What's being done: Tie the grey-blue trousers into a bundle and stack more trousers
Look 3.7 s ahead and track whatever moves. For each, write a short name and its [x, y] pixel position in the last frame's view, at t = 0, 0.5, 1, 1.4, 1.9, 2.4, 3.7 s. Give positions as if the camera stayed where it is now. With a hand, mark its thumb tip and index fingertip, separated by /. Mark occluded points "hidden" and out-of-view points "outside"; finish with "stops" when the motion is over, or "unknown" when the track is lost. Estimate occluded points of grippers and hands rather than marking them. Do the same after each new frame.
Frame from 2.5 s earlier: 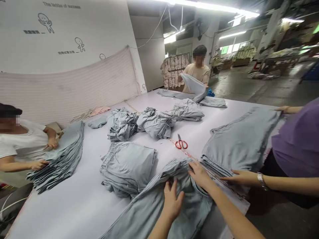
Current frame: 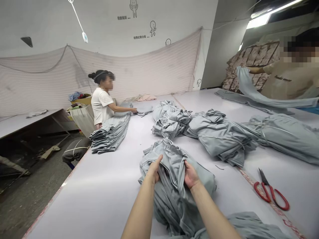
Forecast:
grey-blue cargo trousers: [173, 171] [181, 166] outside hidden outside outside outside
left hand: [162, 155]/[161, 158] [151, 154]/[157, 150] outside unknown

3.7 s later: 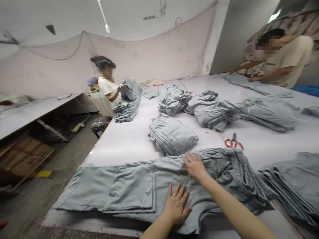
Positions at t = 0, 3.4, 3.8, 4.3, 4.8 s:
grey-blue cargo trousers: [172, 133] [167, 128] [164, 127] [163, 125] [168, 125]
left hand: [191, 211]/[189, 191] [145, 147]/[147, 147] [154, 133]/[153, 134] [153, 129]/[154, 131] [154, 125]/[154, 124]
right hand: [192, 162]/[187, 156] [156, 128]/[157, 126] [177, 124]/[174, 125] [180, 124]/[178, 124] unknown

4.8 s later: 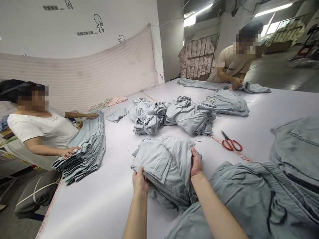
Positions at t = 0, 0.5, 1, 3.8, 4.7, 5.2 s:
grey-blue cargo trousers: [167, 161] [199, 164] [267, 165] hidden outside outside
left hand: [144, 166]/[142, 165] [145, 165]/[142, 166] [148, 169]/[148, 169] outside outside unknown

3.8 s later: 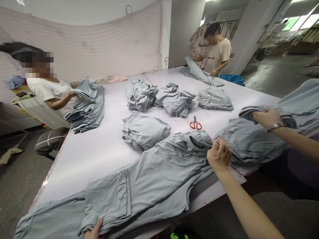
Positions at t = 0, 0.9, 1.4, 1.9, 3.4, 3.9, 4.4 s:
grey-blue cargo trousers: [152, 176] [149, 172] [147, 180] [145, 189] [143, 172] stops
left hand: [103, 215]/[99, 215] [101, 209]/[99, 207] unknown
right hand: [206, 151]/[205, 144] [173, 168]/[174, 171] [184, 193]/[188, 192] [186, 196]/[187, 193] [194, 144]/[190, 137] [192, 136]/[189, 132] [133, 138]/[134, 131]

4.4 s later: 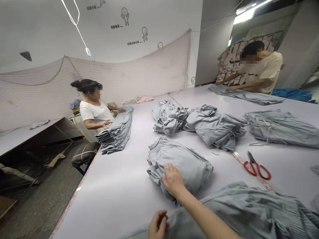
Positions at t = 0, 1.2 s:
grey-blue trousers: [180, 165] [200, 166]
left hand: [163, 210]/[165, 208] [176, 186]/[176, 171]
right hand: [164, 175]/[165, 164] [242, 149]/[233, 143]

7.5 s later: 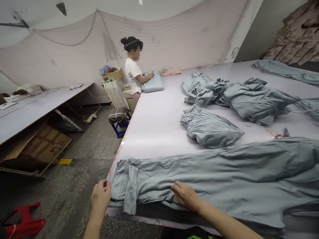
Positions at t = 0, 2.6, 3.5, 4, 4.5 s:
grey-blue trousers: [229, 183] [263, 149] stops
right hand: [176, 192]/[173, 192] [236, 164]/[232, 155] [196, 136]/[196, 127] [219, 121]/[215, 121] [220, 115]/[213, 118]

